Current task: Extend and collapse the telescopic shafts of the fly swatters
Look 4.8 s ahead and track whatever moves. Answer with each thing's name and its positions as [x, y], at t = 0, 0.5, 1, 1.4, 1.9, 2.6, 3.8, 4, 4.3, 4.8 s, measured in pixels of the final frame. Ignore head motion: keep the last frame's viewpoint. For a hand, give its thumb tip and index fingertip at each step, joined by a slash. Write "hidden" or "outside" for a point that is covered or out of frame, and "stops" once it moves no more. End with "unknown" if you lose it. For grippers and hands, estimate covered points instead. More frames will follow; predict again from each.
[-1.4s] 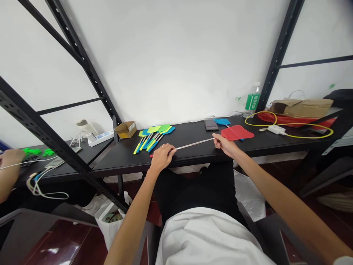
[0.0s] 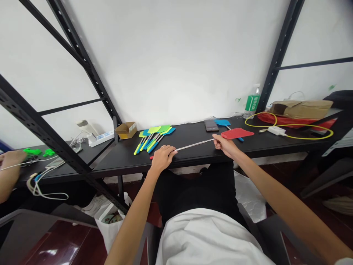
red telescopic fly swatter: [205, 141] [205, 142] [205, 142] [205, 142] [205, 141] [205, 142] [208, 154] [206, 151] stops
left hand: [176, 151]/[176, 152] [177, 152]/[176, 150] [177, 152]/[176, 152] [175, 151]/[176, 153] [175, 151]/[175, 153] [175, 150]/[175, 153] [215, 144]/[217, 152] stops
right hand: [212, 134]/[217, 144] [212, 135]/[217, 143] [212, 134]/[217, 144] [212, 135]/[217, 144] [212, 134]/[217, 144] [212, 134]/[216, 144] [206, 130]/[213, 146] [204, 132]/[212, 146] [204, 132]/[210, 142] [204, 133]/[213, 146]

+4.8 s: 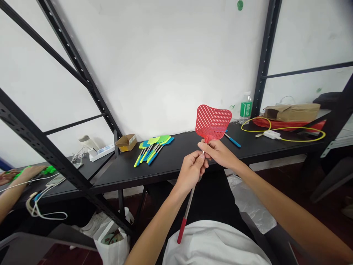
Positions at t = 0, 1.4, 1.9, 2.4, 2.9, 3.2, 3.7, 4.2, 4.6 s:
red telescopic fly swatter: [201, 158] [206, 154] [208, 155] [201, 155] [191, 149] [181, 147] [182, 148] [182, 147] [180, 145]
left hand: [208, 152]/[210, 160] [210, 154]/[216, 157] [211, 157]/[215, 161] [209, 157]/[206, 158] [195, 147]/[197, 152] [184, 142]/[187, 145] [190, 146]/[191, 142] [189, 146]/[189, 146] [185, 143]/[184, 143]
right hand: [198, 144]/[209, 155] [201, 142]/[210, 151] [210, 131]/[204, 139] [212, 130]/[207, 135] [220, 125]/[203, 119] [200, 147]/[191, 148] [199, 154]/[197, 166] [197, 153]/[196, 164] [194, 153]/[194, 155]

